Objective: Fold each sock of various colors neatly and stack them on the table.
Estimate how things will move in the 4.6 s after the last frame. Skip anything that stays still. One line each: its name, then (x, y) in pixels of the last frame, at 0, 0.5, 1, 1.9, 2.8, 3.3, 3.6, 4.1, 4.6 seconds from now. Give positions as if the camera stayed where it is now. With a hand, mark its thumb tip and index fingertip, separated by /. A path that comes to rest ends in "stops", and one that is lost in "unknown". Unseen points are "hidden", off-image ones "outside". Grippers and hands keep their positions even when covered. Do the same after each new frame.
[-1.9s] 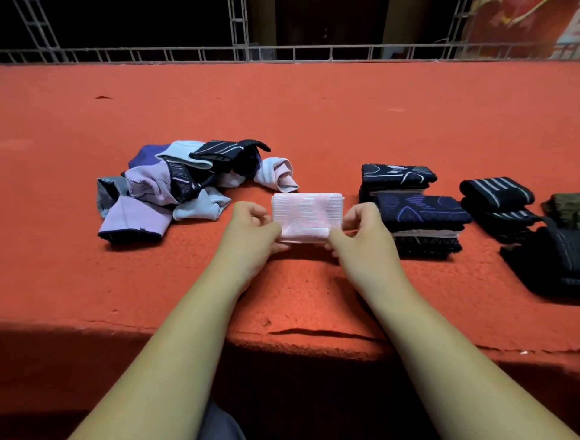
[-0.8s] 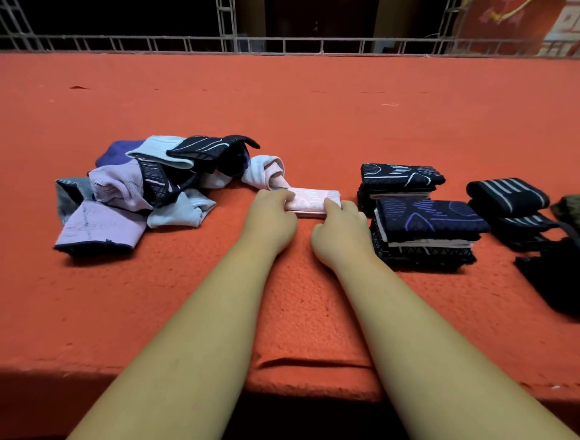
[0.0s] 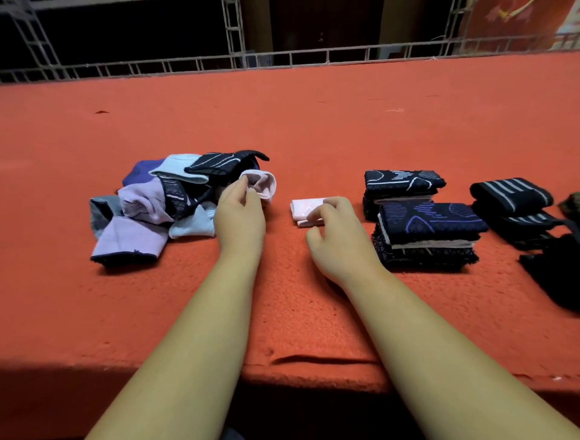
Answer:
pink patterned sock: (259, 184) (302, 220) (338, 292) (310, 283) (345, 299) (358, 347) (333, 367) (343, 363) (353, 358)
left hand: (252, 192)/(254, 183) (289, 236)/(282, 226) (313, 298)/(323, 297) (238, 272)/(241, 264) (330, 240)/(335, 223) (284, 241)/(301, 241) (295, 260)/(317, 270) (305, 272)/(298, 260) (305, 277)/(320, 264)
right hand: (314, 232)/(311, 224) (315, 225)/(327, 236) (362, 290)/(365, 304) (398, 278)/(372, 282) (361, 256)/(350, 248) (360, 291)/(354, 313) (345, 301)/(331, 313) (351, 301)/(369, 309) (374, 270)/(362, 265)

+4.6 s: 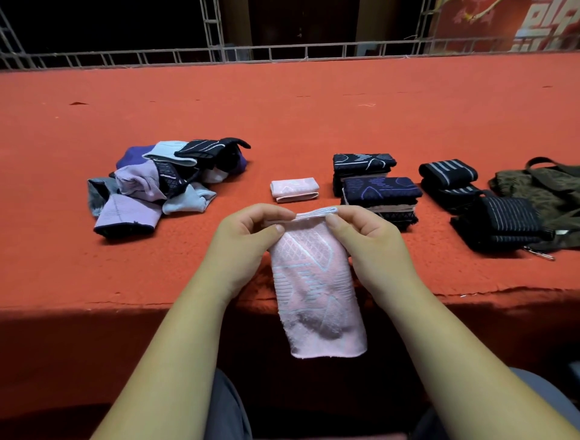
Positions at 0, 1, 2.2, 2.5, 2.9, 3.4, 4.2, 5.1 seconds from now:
pink patterned sock: (316, 284) (315, 293) (318, 279) (317, 271) (314, 267) (314, 281) (313, 279) (312, 253)
left hand: (281, 231)/(292, 218) (294, 230)/(296, 217) (297, 238)/(298, 231) (295, 237)/(296, 233) (286, 235)/(293, 224) (289, 229)/(290, 226) (300, 258)/(300, 241) (284, 240)/(286, 226)
right hand: (332, 220)/(323, 218) (341, 229)/(341, 237) (333, 244)/(326, 243) (335, 234)/(330, 237) (341, 238)/(325, 224) (343, 239)/(335, 251) (328, 247)/(317, 238) (339, 241)/(326, 228)

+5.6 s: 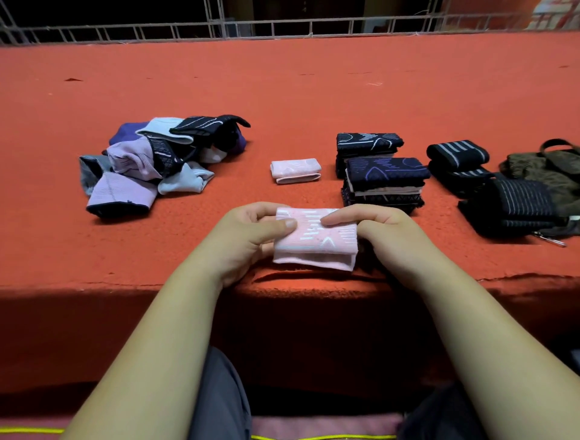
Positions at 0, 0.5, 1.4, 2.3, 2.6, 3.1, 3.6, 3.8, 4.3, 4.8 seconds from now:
pink patterned sock: (315, 238) (302, 213) (285, 138) (289, 157) stops
black sock with white lines: (208, 126) (208, 126) (208, 126) (208, 126) (208, 126) (212, 124) (210, 125) (223, 127) (234, 182) (271, 211)
left hand: (293, 223)/(295, 218) (286, 215)/(288, 206) (266, 151)/(268, 145) (270, 179)/(268, 156) (266, 179)/(272, 159) (221, 154)/(217, 138) (204, 157)/(204, 142) (208, 144)/(217, 134) (210, 173)/(236, 169) (245, 130)/(237, 90)
right hand: (358, 233)/(326, 219) (332, 218)/(326, 211) (306, 156)/(308, 146) (310, 178)/(310, 158) (308, 178)/(308, 154) (283, 170)/(278, 167) (277, 172)/(273, 174) (281, 167)/(277, 170) (269, 195)/(268, 165) (301, 167)/(284, 169)

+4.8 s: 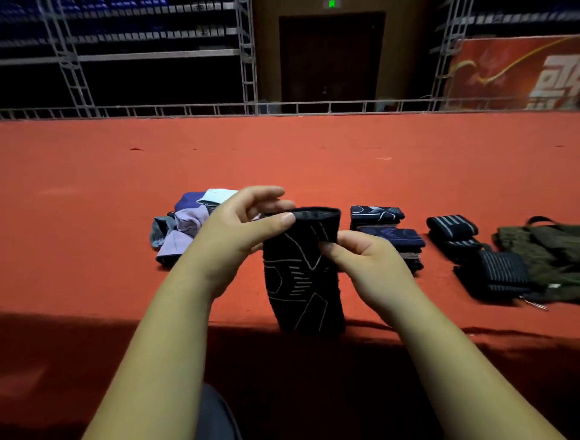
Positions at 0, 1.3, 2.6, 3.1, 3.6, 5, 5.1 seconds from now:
black sock with white lines: (304, 270) (326, 305) (324, 311) (324, 301) (323, 288) (328, 286) (326, 283)
left hand: (293, 223)/(288, 197) (308, 282)/(312, 274) (309, 281)/(310, 268) (313, 288)/(316, 272) (310, 283)/(313, 269) (313, 283)/(315, 271) (310, 279)/(311, 265)
right hand: (324, 242)/(313, 243) (342, 280)/(336, 276) (334, 294)/(326, 281) (335, 291)/(329, 279) (338, 283)/(332, 281) (344, 282)/(340, 257) (341, 280)/(337, 262)

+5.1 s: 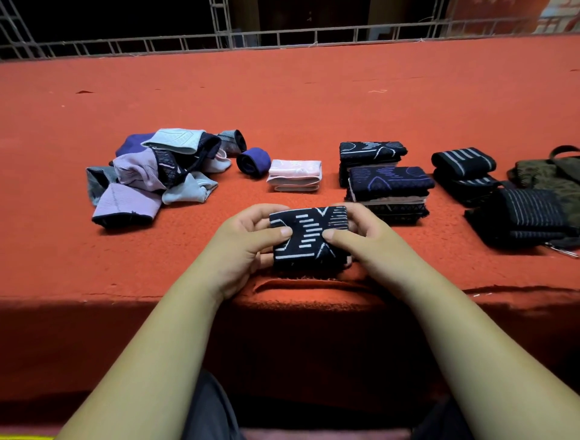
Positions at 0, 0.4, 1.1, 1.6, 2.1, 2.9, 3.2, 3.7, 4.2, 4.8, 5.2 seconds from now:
black sock with white lines: (309, 239) (304, 224) (285, 149) (289, 152) (290, 159) (295, 161) stops
navy and purple sock: (254, 162) (254, 162) (254, 162) (254, 162) (254, 162) (254, 161) (253, 175) (281, 224) (301, 223) (268, 214) (277, 222)
left hand: (287, 235)/(290, 218) (289, 240)/(290, 223) (263, 166)/(255, 167) (276, 170)/(277, 159) (273, 165)/(277, 162) (253, 176)/(258, 161) (243, 183)/(252, 170) (273, 226)/(266, 225) (281, 231)/(279, 220) (168, 208)/(167, 197) (209, 212)/(200, 195)
right hand: (328, 234)/(322, 212) (325, 230)/(326, 222) (318, 169)/(315, 162) (310, 181)/(313, 160) (305, 184)/(311, 158) (300, 196)/(295, 198) (295, 208)/(291, 211) (279, 247)/(292, 242) (320, 232)/(319, 238) (371, 222)/(365, 230) (350, 217)/(340, 224)

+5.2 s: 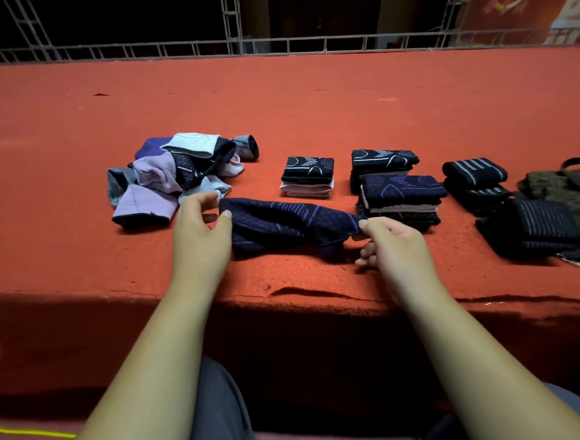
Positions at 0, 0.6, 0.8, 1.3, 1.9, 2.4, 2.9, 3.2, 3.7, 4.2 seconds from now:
navy and purple sock: (288, 227) (298, 232) (317, 236) (322, 242) (327, 240) (340, 234) (336, 211) (347, 256) (349, 267) (352, 284)
left hand: (226, 215)/(217, 199) (325, 237)/(318, 234) (314, 225)/(310, 224) (298, 229)/(303, 221) (307, 229)/(319, 188) (324, 215)/(336, 205) (314, 171)/(324, 166) (306, 184)/(314, 187) (320, 239)/(322, 220) (315, 244)/(317, 230)
right hand: (363, 224)/(353, 231) (360, 224)/(356, 216) (350, 236)/(343, 222) (341, 254)/(347, 254) (362, 234)/(343, 230) (360, 236)/(351, 219) (373, 202)/(356, 210) (371, 208)/(360, 211) (366, 232)/(357, 233) (377, 240)/(367, 234)

